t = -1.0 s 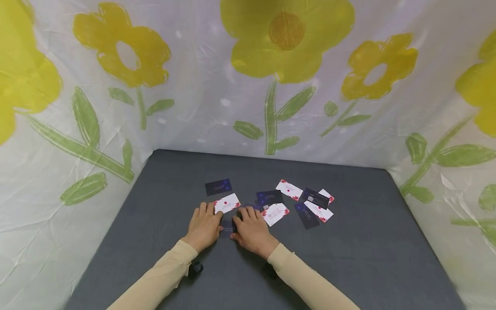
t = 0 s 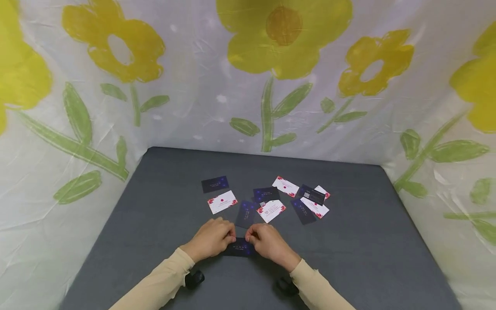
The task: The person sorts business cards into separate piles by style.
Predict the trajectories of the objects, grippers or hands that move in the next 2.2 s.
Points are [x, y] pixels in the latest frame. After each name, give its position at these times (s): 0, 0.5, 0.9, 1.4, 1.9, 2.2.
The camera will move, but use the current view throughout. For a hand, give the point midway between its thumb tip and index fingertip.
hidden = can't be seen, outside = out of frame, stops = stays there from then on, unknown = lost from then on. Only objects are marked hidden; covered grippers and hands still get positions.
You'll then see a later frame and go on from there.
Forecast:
left hand: [230, 238] [233, 240] [232, 220] [240, 219] [238, 215] unknown
right hand: [243, 237] [246, 239] [251, 213] [242, 208] [247, 206] unknown

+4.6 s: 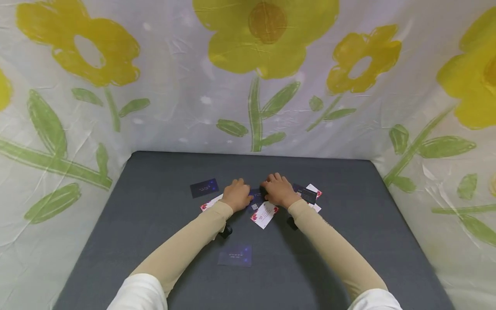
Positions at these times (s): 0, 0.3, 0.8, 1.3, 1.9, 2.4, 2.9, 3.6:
dark blue business card: [257, 195] [256, 193] [239, 223] [235, 251] [234, 251] [235, 247] [235, 241] [235, 241]
left hand: [245, 196] [243, 193] [226, 216] [220, 242] [226, 244] [225, 247] [225, 229] [196, 188]
right hand: [259, 192] [258, 192] [243, 215] [241, 243] [236, 247] [238, 247] [237, 230] [209, 185]

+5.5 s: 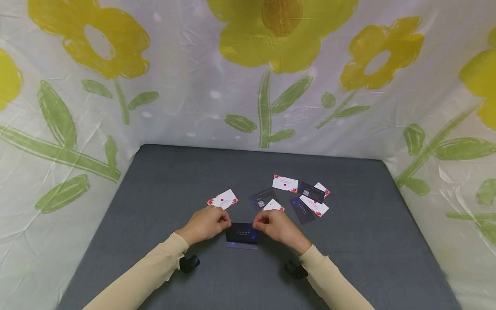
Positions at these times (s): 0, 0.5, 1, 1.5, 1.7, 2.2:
left hand: [226, 225] [225, 230] [226, 230] [225, 230] [226, 228] [235, 207]
right hand: [250, 225] [249, 230] [251, 231] [251, 232] [251, 231] [256, 213]

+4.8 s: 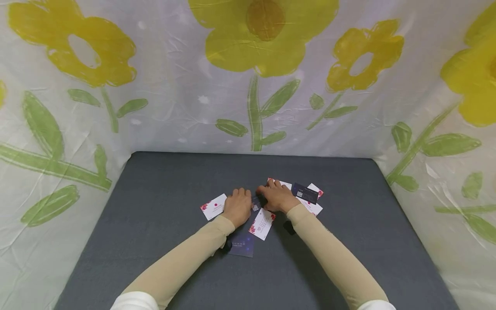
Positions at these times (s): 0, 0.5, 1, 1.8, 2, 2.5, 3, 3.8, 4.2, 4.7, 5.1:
dark business card with QR code: [258, 202] [258, 202] [260, 200] [254, 188] [250, 192] [242, 224] [237, 242] stops
left hand: [245, 202] [245, 201] [246, 203] [241, 189] [236, 189] [223, 218] [220, 236] [221, 238] [223, 229] [226, 242] [220, 246]
right hand: [256, 200] [257, 200] [257, 200] [259, 185] [256, 187] [249, 217] [244, 234] [246, 237] [244, 234] [241, 243] [246, 243]

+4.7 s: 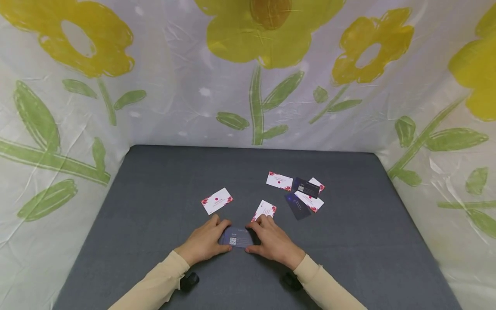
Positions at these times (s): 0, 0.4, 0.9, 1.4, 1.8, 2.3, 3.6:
dark business card with QR code: [305, 188] [305, 188] [305, 188] [305, 188] [307, 187] [308, 187] [278, 184]
left hand: [227, 237] [222, 241] [223, 245] [255, 199] [295, 176] [296, 181] [263, 176]
right hand: [243, 238] [248, 238] [250, 244] [283, 203] [308, 186] [309, 188] [285, 180]

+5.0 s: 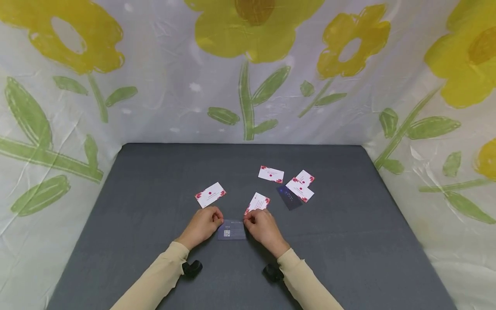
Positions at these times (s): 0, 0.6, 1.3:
left hand: [218, 221] [219, 216] [264, 193]
right hand: [241, 221] [242, 220] [295, 206]

